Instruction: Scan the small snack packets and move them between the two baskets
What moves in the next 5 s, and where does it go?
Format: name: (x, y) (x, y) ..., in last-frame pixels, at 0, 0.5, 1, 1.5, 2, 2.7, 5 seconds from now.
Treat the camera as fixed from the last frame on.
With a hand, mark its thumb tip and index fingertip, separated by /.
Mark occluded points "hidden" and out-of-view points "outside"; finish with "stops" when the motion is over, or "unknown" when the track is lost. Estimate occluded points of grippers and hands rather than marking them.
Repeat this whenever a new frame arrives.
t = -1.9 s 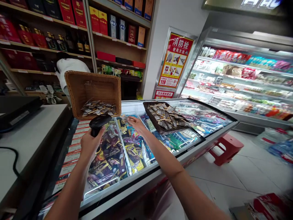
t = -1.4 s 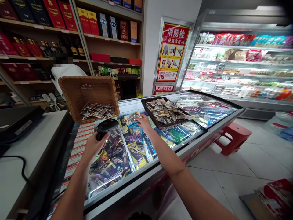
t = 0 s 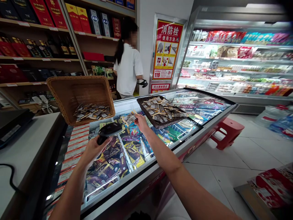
black handheld barcode scanner: (109, 130) (111, 124) (92, 128) (75, 131) (90, 129) (100, 132) (91, 127)
small brown snack packet: (130, 117) (138, 111) hidden hidden hidden hidden hidden
small brown snack packet: hidden hidden hidden (103, 117) (118, 118) (127, 121) hidden
left hand: (115, 138)/(106, 145) (115, 131)/(107, 140) unknown
right hand: (134, 114)/(135, 115) (143, 105)/(144, 108) (162, 108)/(164, 104) (106, 121)/(104, 118) (120, 117)/(120, 117) (132, 116)/(134, 113) (123, 121)/(126, 118)

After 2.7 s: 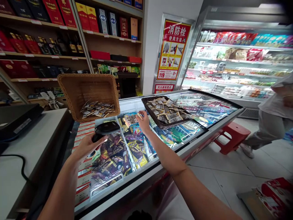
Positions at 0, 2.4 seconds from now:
black handheld barcode scanner: (106, 129) (97, 124)
left hand: (110, 138)/(100, 144) (102, 128)/(95, 136)
right hand: (136, 115)/(139, 112) (127, 119)/(130, 117)

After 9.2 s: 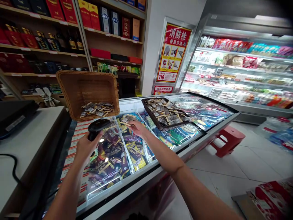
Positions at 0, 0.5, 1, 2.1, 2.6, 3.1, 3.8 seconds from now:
black handheld barcode scanner: hidden (101, 126) (112, 131) (93, 125) (77, 127) (90, 126) (108, 128)
small brown snack packet: (127, 120) (128, 119) (132, 119) (138, 101) hidden hidden hidden
small brown snack packet: hidden hidden hidden hidden (116, 115) (115, 123) (134, 118)
right hand: (127, 121)/(130, 119) (127, 121)/(131, 116) (132, 116)/(136, 118) (142, 102)/(143, 101) (116, 115)/(119, 112) (116, 125)/(120, 123) (135, 116)/(138, 117)

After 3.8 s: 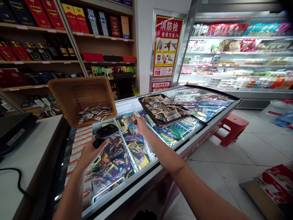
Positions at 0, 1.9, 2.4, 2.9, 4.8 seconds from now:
black handheld barcode scanner: (106, 133) hidden (76, 136) (108, 134) (104, 133)
small brown snack packet: hidden hidden (89, 115) (131, 125) (148, 100)
right hand: (133, 117)/(135, 118) (105, 116)/(104, 115) (93, 115)/(94, 116) (135, 118)/(136, 120) (152, 98)/(154, 97)

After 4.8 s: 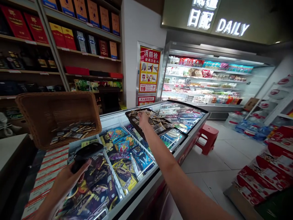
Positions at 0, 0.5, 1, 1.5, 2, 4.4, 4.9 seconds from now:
black handheld barcode scanner: (87, 153) (54, 158) (67, 155) (78, 152) (91, 153) (64, 157) (74, 151)
small brown snack packet: hidden (77, 139) (92, 138) (110, 137) (117, 135) hidden hidden
small brown snack packet: hidden hidden hidden hidden hidden (81, 129) (116, 137)
left hand: (93, 159)/(82, 174) (68, 157)/(63, 171) unknown
right hand: (140, 113)/(142, 112) (83, 141)/(84, 138) (95, 139)/(90, 138) (115, 136)/(117, 135) (119, 133)/(121, 131) (82, 133)/(78, 133) (114, 136)/(117, 136)

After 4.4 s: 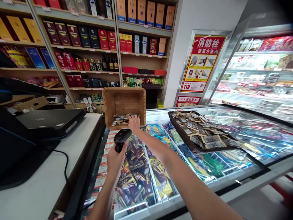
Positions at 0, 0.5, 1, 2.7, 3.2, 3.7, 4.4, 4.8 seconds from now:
black handheld barcode scanner: (122, 137) (128, 135) (140, 138) (131, 137) (123, 137) (123, 137) (137, 140) (142, 142)
small brown snack packet: (130, 117) (159, 132) (162, 129) hidden hidden hidden hidden hidden
small brown snack packet: hidden hidden hidden hidden hidden hidden (156, 133) (162, 131)
left hand: (126, 141)/(123, 150) (133, 141)/(128, 147) (145, 147)/(136, 152) (135, 143)/(129, 151) (128, 141)/(124, 150) (127, 141)/(123, 151) (142, 147)/(133, 154) (146, 153)/(135, 157)
right hand: (130, 120)/(127, 119) (158, 130)/(161, 132) (168, 127)/(168, 126) (198, 121)/(198, 118) (170, 111)/(167, 106) (135, 119)/(133, 116) (161, 132)/(162, 129) (164, 129)/(166, 127)

